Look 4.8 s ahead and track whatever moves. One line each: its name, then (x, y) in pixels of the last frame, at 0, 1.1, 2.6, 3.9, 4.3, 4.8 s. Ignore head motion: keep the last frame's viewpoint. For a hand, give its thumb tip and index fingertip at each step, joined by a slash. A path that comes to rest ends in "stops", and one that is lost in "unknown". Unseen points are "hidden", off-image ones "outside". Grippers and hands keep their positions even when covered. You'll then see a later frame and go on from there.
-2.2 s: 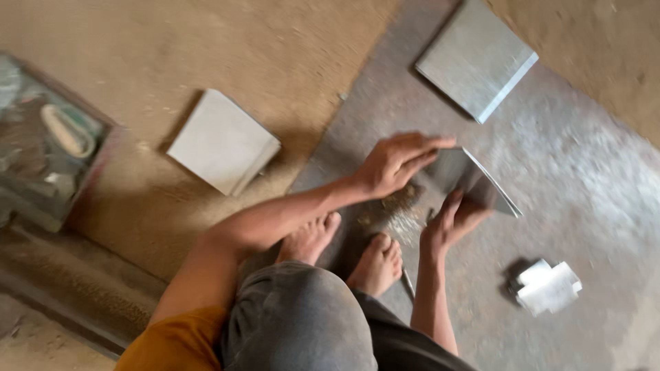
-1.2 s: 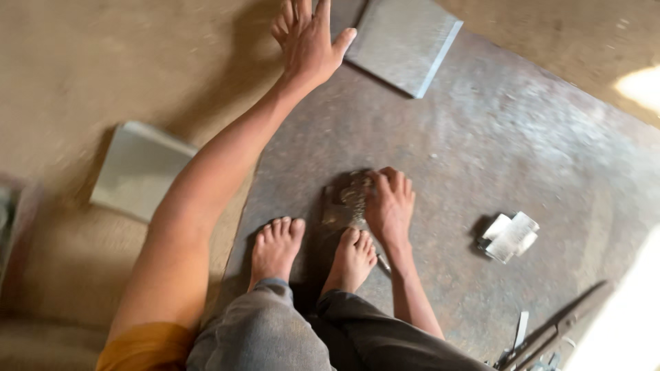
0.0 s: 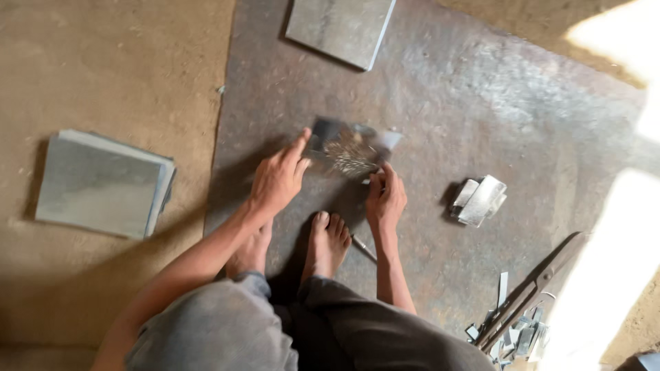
rectangular metal sheet: (352, 147) (335, 183) stops
rusty lobed metal template: (351, 155) (336, 188) stops
thin metal scriber: (364, 248) (349, 256) (379, 261) (326, 255) (328, 257) (359, 175)
left hand: (306, 163)/(303, 134) (322, 228)/(327, 203) (337, 241)/(346, 214) (298, 200)/(281, 141) (300, 202)/(286, 143) (304, 188)/(294, 130)
right hand: (374, 175)/(381, 166) (344, 271)/(356, 277) (362, 240)/(366, 242) (303, 236)/(306, 233) (309, 240)/(308, 237) (328, 178)/(333, 175)

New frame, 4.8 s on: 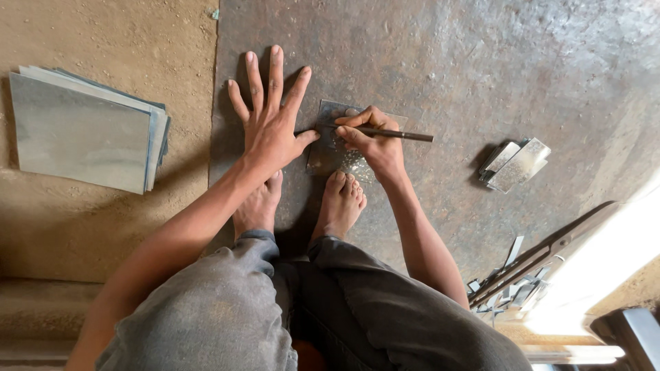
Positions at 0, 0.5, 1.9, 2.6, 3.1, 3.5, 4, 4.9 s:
thin metal scriber: (382, 132) (368, 177) (352, 122) (431, 136) (417, 167) (422, 185) (424, 173) (445, 186)
left hand: (316, 138)/(308, 70) (318, 147)/(310, 78) (335, 178)/(386, 161) (350, 180)/(383, 158) (356, 193)/(371, 161) (354, 190)/(365, 167) (361, 190)/(381, 161) (355, 168)/(365, 147)
right hand: (345, 129)/(351, 126) (337, 158)/(345, 156) (356, 128)/(356, 130) (386, 131)/(392, 129) (390, 144)/(398, 147) (392, 162)/(399, 164) (393, 169)/(396, 166) (415, 178)/(418, 173)

